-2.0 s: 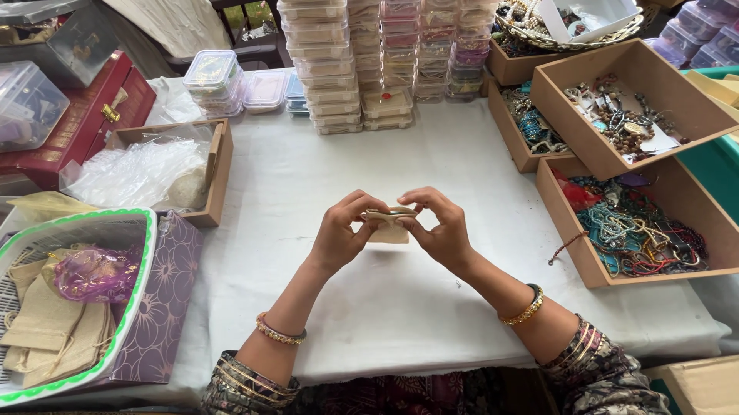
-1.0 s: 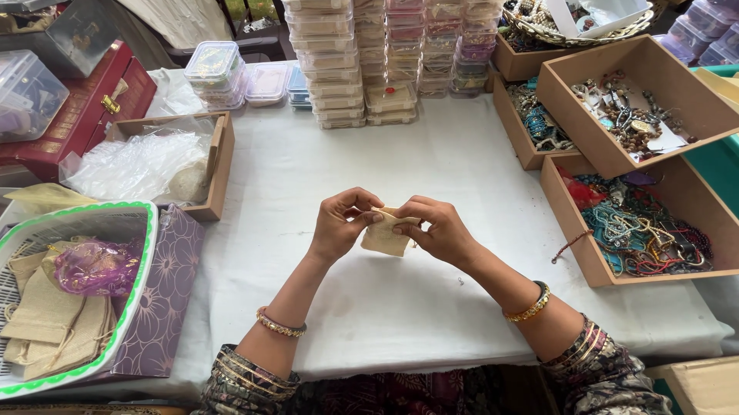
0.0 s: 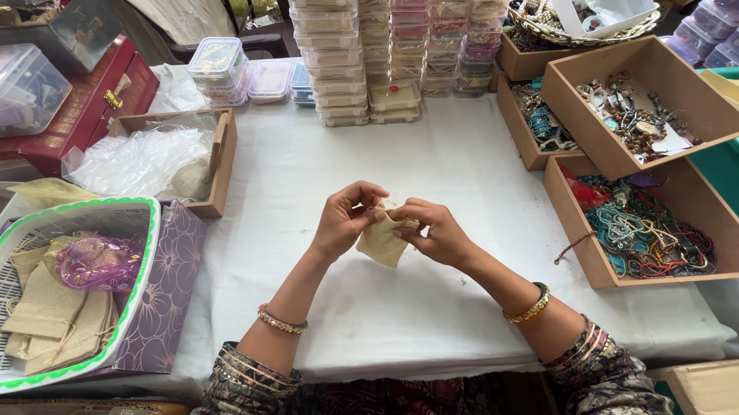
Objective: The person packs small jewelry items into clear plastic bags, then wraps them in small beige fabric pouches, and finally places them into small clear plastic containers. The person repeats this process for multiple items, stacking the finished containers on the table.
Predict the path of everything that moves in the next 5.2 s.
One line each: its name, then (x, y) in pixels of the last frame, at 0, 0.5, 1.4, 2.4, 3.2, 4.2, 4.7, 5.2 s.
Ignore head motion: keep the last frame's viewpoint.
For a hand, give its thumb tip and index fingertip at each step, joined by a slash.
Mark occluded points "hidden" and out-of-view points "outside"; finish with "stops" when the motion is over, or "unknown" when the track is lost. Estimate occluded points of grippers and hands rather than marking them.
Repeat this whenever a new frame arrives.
small beige fabric pouch: (385, 239) (386, 218) (395, 219) (399, 232) (403, 209) (403, 221) (399, 214) (402, 206)
left hand: (383, 215)/(387, 203) (388, 214)/(384, 191) (383, 217)/(385, 211) (391, 221)/(385, 212) (387, 217)/(390, 210) (397, 240)/(407, 203) (393, 221)/(386, 189) (392, 214)/(389, 197)
right hand: (394, 235)/(388, 221) (398, 227)/(396, 214) (407, 219)/(405, 208) (397, 247)/(390, 224) (413, 214)/(417, 212) (413, 218)/(414, 218) (411, 222)/(400, 192) (410, 210)/(410, 199)

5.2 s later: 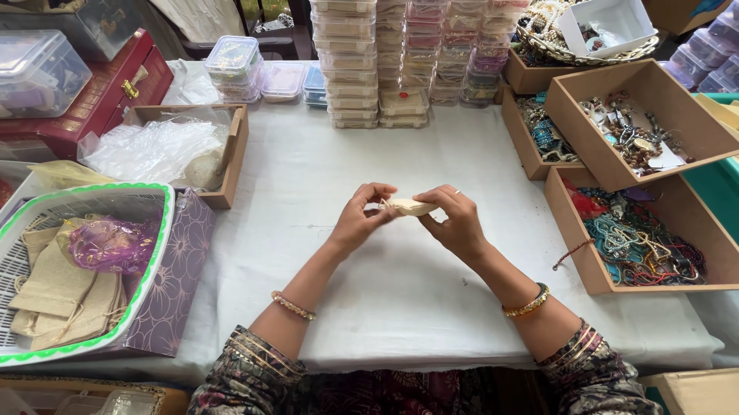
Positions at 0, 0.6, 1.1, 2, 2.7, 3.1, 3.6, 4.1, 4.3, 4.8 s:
small beige fabric pouch: (408, 207) (409, 215) (412, 224) (438, 204) (425, 209) (421, 210) (431, 206) (412, 223) (403, 226) (401, 241)
clear plastic container with red sticker: hidden hidden hidden hidden outside outside (324, 197) (390, 210) (391, 209) (396, 224)
left hand: (398, 215)/(395, 199) (400, 222)/(403, 200) (80, 282)/(75, 248) outside (37, 414)/(55, 393) outside (306, 197)/(293, 192) (382, 193)/(381, 164) (371, 189)/(369, 157) (380, 197)/(378, 162)
right hand: (416, 211)/(417, 200) (407, 230)/(401, 194) (412, 232)/(406, 216) (432, 212)/(437, 201) (422, 215)/(426, 199) (419, 217)/(417, 200) (429, 213)/(429, 195) (420, 227)/(413, 212) (415, 235)/(406, 212) (407, 235)/(402, 223)

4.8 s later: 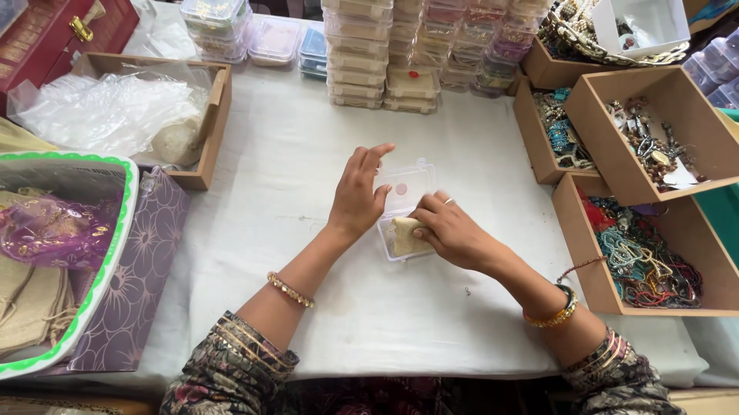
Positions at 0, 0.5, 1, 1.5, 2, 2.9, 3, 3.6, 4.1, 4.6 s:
small beige fabric pouch: (408, 236) (411, 238) (413, 239) (419, 233) (411, 237) (426, 205) (441, 142) (417, 74) (416, 69) (418, 67)
clear plastic container with red sticker: (406, 219) (412, 222) (412, 221) (417, 219) (412, 235) (426, 202) (441, 140) (417, 72) stops
left hand: (389, 187)/(390, 147) (408, 214)/(406, 207) (396, 223)/(396, 220) (400, 203)/(404, 202) (411, 229)/(403, 201) (389, 217)/(386, 170) (377, 196)/(364, 156) (383, 211)/(370, 168) (383, 208)/(372, 166) (347, 171)/(350, 155)
right hand: (415, 231)/(410, 217) (421, 226)/(412, 214) (422, 232)/(416, 218) (427, 224)/(457, 154) (431, 257)/(425, 233) (443, 221)/(433, 188) (450, 166)/(449, 129) (416, 92)/(433, 52) (418, 90)/(459, 48) (458, 202)/(460, 168)

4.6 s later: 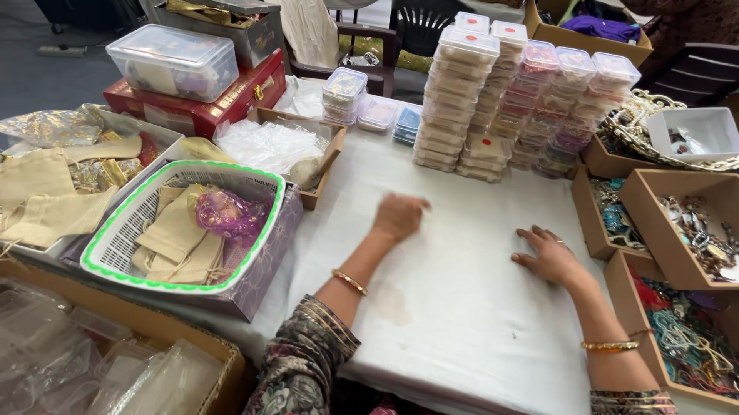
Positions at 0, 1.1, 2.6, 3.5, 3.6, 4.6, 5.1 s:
reddish-brown beaded cord necklace: (636, 336) (636, 336) (636, 336) (636, 336) (636, 336) outside outside
left hand: (421, 214)/(426, 203) (424, 201)/(424, 206) (481, 264)/(478, 257) (507, 295)/(517, 303) (506, 295)/(515, 305) (505, 275)/(509, 278) (471, 245)/(488, 237)
right hand: (513, 263)/(518, 233) (516, 252)/(521, 229) outside (715, 308)/(715, 296) (733, 332)/(731, 322) outside outside

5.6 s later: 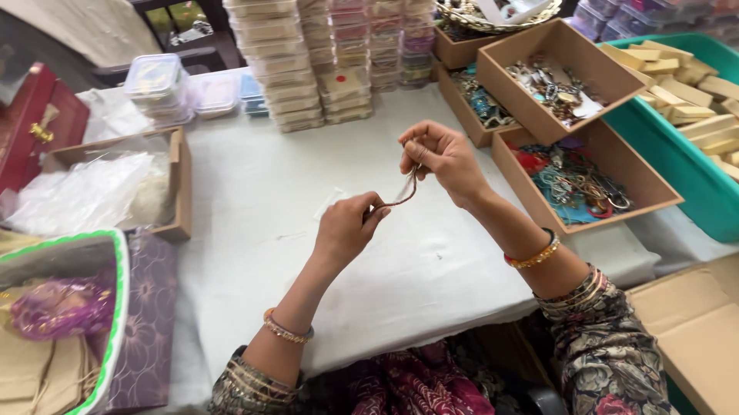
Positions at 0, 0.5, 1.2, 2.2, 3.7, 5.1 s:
small clear plastic bag: (335, 205) (335, 205) (335, 205) (335, 205) (335, 205) (348, 224)
reddish-brown beaded cord necklace: (408, 194) (359, 214) (364, 227) (366, 208) (361, 211) (379, 217)
left hand: (392, 213)/(387, 216) (361, 196)/(358, 192) (354, 198)/(369, 181) (374, 212)/(377, 207) (364, 219)/(372, 198) (356, 236)/(355, 238)
right hand: (410, 142)/(403, 143) (366, 183)/(352, 190) (367, 196)/(348, 214) (421, 174)/(406, 175) (393, 186)/(377, 183) (370, 223)/(361, 218)

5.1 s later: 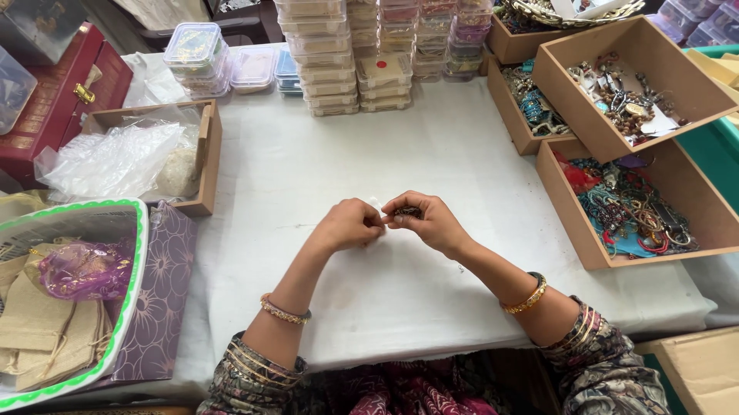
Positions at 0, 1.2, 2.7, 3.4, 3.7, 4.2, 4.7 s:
small clear plastic bag: (372, 217) (386, 227) (389, 242) (384, 236) (384, 235) (380, 217) (385, 213)
reddish-brown beaded cord necklace: (404, 213) (401, 214) (394, 227) (384, 220) (387, 219) (388, 221) (393, 217)
left hand: (378, 231)/(377, 232) (387, 216)/(382, 226) (391, 213)/(389, 225) (379, 207)/(384, 221) (379, 203)/(375, 215) (382, 193)/(381, 207) (383, 190)/(399, 186)
right hand: (395, 219)/(386, 212) (395, 223)/(396, 210) (397, 222)/(401, 215) (391, 230)/(388, 220) (403, 229)/(392, 228) (400, 220)/(393, 200) (400, 206)/(403, 193)

